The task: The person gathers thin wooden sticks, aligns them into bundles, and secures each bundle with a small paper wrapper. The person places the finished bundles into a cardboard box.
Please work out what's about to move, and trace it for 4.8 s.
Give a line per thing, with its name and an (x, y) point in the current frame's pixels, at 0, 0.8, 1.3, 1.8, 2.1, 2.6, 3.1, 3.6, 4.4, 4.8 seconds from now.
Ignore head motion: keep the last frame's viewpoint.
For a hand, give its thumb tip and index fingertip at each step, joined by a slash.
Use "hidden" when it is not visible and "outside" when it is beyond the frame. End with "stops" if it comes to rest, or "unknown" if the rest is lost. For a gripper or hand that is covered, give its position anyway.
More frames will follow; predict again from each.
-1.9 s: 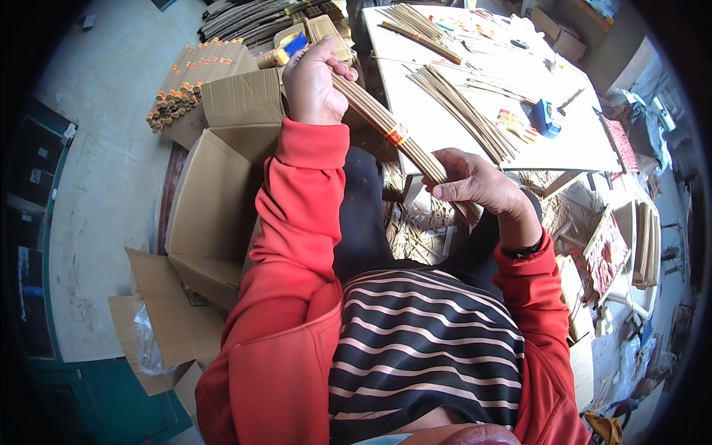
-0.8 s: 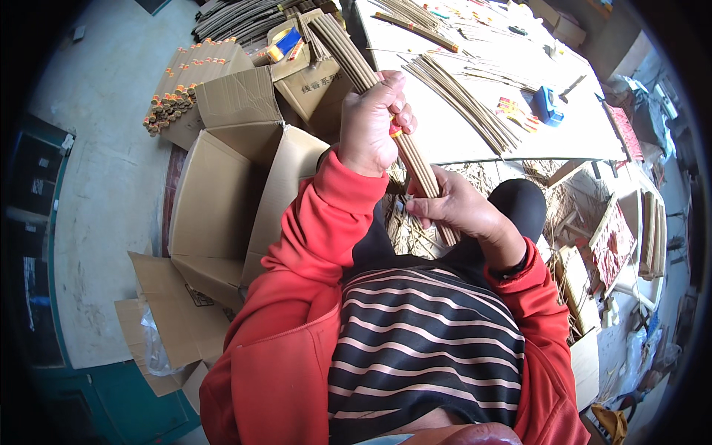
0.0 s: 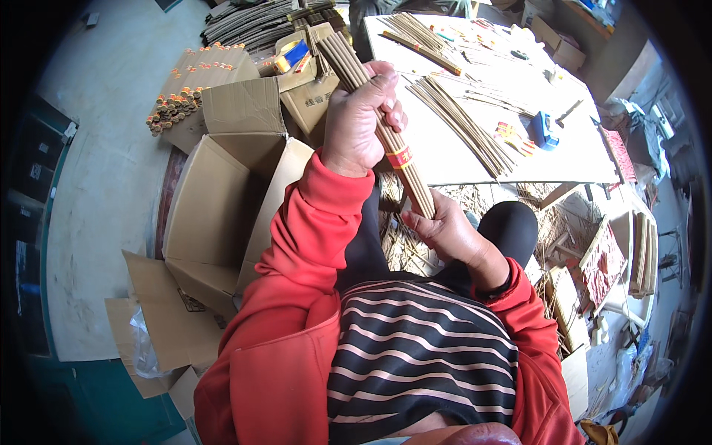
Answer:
banded bundle of wooden sticks: (396, 154) (399, 167) (427, 178) (438, 165) (443, 164) (443, 164) (442, 166) stops
left hand: (389, 72)/(391, 70) (344, 47)/(351, 47) (419, 87)/(418, 79) (429, 96)/(424, 87) (428, 130)/(416, 106) (428, 132)/(425, 111) (424, 133)/(418, 113) (421, 134)/(418, 113) (429, 137)/(425, 114) (440, 137)/(434, 112)
right hand: (405, 215)/(409, 212) (413, 224)/(418, 214) (396, 190)/(404, 180) (414, 179)/(418, 178) (426, 176)/(428, 172) (430, 178)/(429, 173) (429, 180)/(429, 175) (429, 181)/(430, 175) (427, 180)/(428, 177) (419, 185)/(422, 180)

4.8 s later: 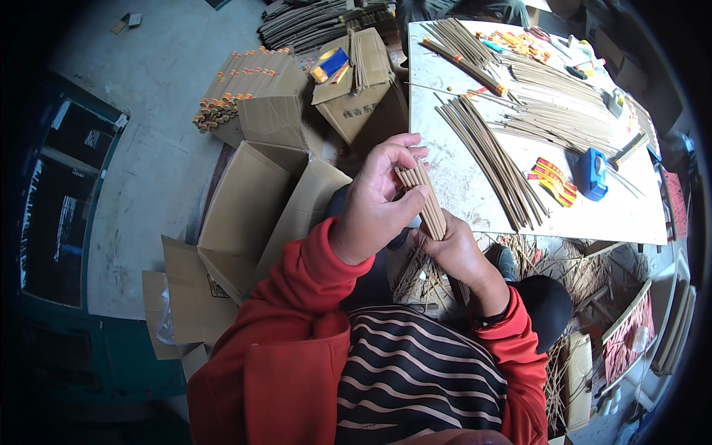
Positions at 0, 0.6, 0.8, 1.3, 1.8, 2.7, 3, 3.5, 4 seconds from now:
banded bundle of wooden sticks: (435, 225) (438, 225) (430, 219) (433, 221) (434, 235) (427, 228) (405, 232) (349, 266) (384, 263)
red and yellow paper wrapper: hidden hidden hidden hidden hidden hidden (560, 178) (549, 167) (553, 156)
left hand: (425, 191)/(415, 161) (443, 217)/(425, 156) (449, 242)/(448, 176) (453, 245)/(446, 218) (462, 248)/(448, 231) (462, 243)/(444, 240) (444, 236)/(420, 225) (423, 236)/(402, 234) (446, 250)/(430, 246)
right hand: (414, 233)/(421, 227) (413, 241)/(414, 226) (413, 248)/(413, 229) (407, 259)/(406, 235) (408, 258)/(407, 233) (405, 257)/(404, 231) (398, 270)/(400, 239) (554, 174)/(560, 167) (556, 165)/(559, 171)

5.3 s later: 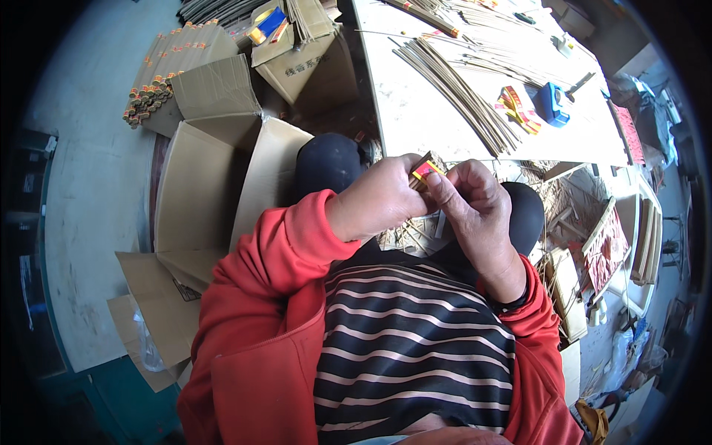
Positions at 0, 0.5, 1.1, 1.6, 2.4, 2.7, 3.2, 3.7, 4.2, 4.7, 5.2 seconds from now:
banded bundle of wooden sticks: (378, 222) (379, 234) (380, 237) (388, 224) (417, 217) (424, 221) (418, 245) (409, 257) (415, 258) (401, 242) (397, 242)
red and yellow paper wrapper: (425, 172) (451, 169) (456, 172) (456, 159) (453, 176) (457, 188) (472, 216) (474, 237) (483, 245) (482, 200) (479, 183)
left hand: (436, 204)/(439, 186) (432, 164)/(442, 198) (432, 163)/(443, 197) (434, 159)/(439, 147) (445, 178)/(425, 130) (454, 185)/(445, 153) (470, 214)/(481, 189) (462, 207)/(489, 194) (475, 216)/(492, 218) (463, 187)/(456, 162) (454, 174)/(455, 184)
right hand: (433, 180)/(442, 190) (444, 188)/(449, 193) (448, 188)/(460, 194) (445, 180)/(454, 181) (456, 193)/(438, 172) (461, 210)/(452, 182) (477, 228)/(466, 210) (483, 237)/(473, 226) (491, 246)/(481, 241) (496, 215)/(499, 184) (458, 198)/(463, 199)

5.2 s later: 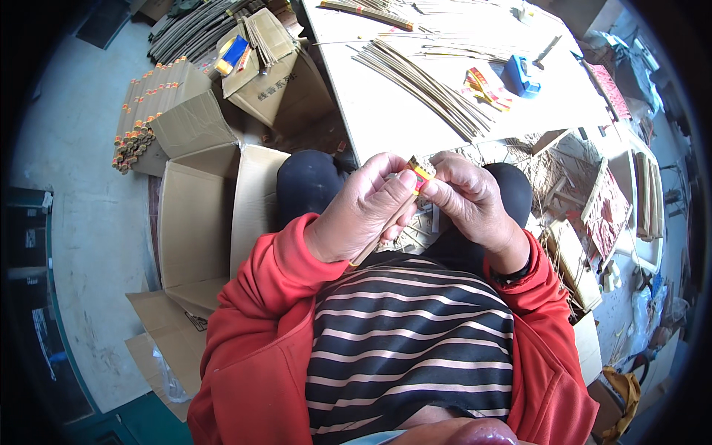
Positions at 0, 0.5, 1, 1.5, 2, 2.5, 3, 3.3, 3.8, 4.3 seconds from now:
banded bundle of wooden sticks: (369, 247) (374, 244) (404, 213) (408, 188) (405, 183) (406, 183) (369, 212) (370, 201) (376, 210) (384, 209)
red and yellow paper wrapper: (419, 177) (419, 178) (433, 177) (429, 167) (427, 164) (428, 164) (411, 150) (406, 149) (413, 147) (414, 145)
small piece of clear tape: hidden hidden hidden hidden hidden (532, 91) (522, 95) (442, 165) (416, 152) (415, 148)
left hand: (410, 170)/(419, 179) (415, 177)/(428, 183) (431, 177)/(439, 191) (430, 165)/(432, 179) (427, 162)/(430, 179) (427, 162)/(430, 179) (419, 150)/(420, 164) (419, 157)/(416, 163) (415, 164)/(407, 153) (416, 161)/(406, 150)
right hand: (422, 193)/(430, 193) (425, 192)/(426, 163) (436, 189)/(440, 174) (531, 78)/(534, 82) (532, 80)/(530, 82) (532, 91)/(529, 93) (523, 94)/(523, 101) (447, 151)/(441, 150) (421, 155)/(423, 158) (418, 148)/(428, 155)

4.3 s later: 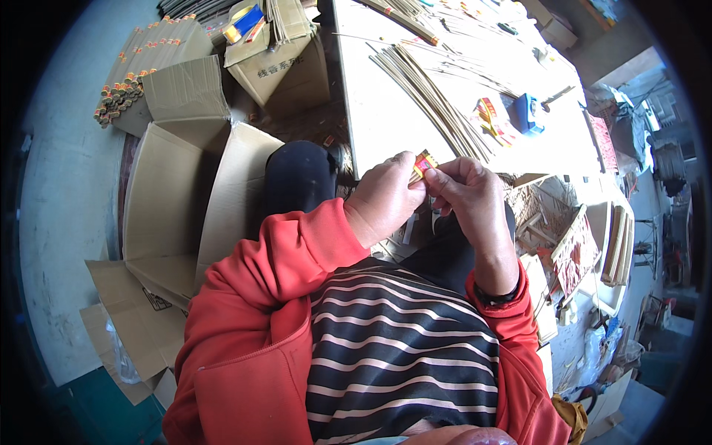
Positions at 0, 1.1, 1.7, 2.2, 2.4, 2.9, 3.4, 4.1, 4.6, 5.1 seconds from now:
banded bundle of wooden sticks: (378, 222) (349, 253) (358, 210) (493, 188) (527, 147) (406, 105) (387, 180) (392, 163) (396, 169) (394, 168)
red and yellow paper wrapper: (423, 166) (431, 180) outside (301, 117) (408, 165) (412, 178) hidden hidden hidden hidden
left hand: (420, 181)/(412, 168) (423, 161)/(434, 195) outside/(468, 24) (321, 96)/(354, 98) (355, 161)/(366, 162) (386, 118)/(354, 63) (353, 28)/(355, 23) (390, 38)/(388, 31) (378, 25)/(386, 19) (447, 82)/(444, 25)
right hand: (429, 171)/(435, 178) (437, 192)/(441, 169) (482, 187)/(470, 172) (540, 208)/(526, 136) (509, 124)/(497, 130) (374, 117)/(382, 107) (354, 197)/(372, 197) (354, 161)/(372, 156) (357, 169)/(370, 160) (351, 181)/(357, 153)

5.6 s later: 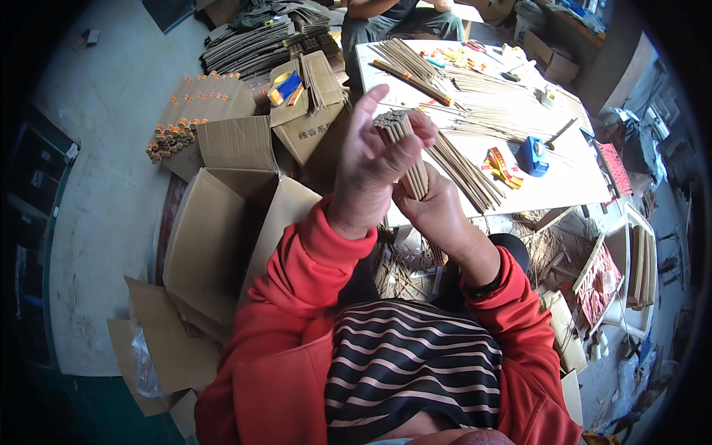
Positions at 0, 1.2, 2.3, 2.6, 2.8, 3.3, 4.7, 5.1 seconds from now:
banded bundle of wooden sticks: (417, 187) (414, 155) (378, 266) (383, 259) (383, 257) (379, 264) (372, 282) (382, 274)
red and yellow paper wrapper: hidden hidden (495, 159) (493, 159) (492, 154) (496, 138) (423, 233) (428, 226)
left hand: (413, 132)/(392, 88) (442, 112)/(433, 125) (427, 246)/(414, 247) (429, 241)/(417, 244) (429, 240)/(417, 243) (429, 240)/(419, 243) (411, 220)/(420, 252) (423, 222)/(432, 237)
right hand: (392, 192)/(399, 178) (390, 170)/(400, 146) (496, 160)/(506, 164) (497, 156)/(501, 163) (498, 153)/(501, 159) (501, 145)/(500, 143) (425, 241)/(432, 244) (431, 238)/(435, 240)

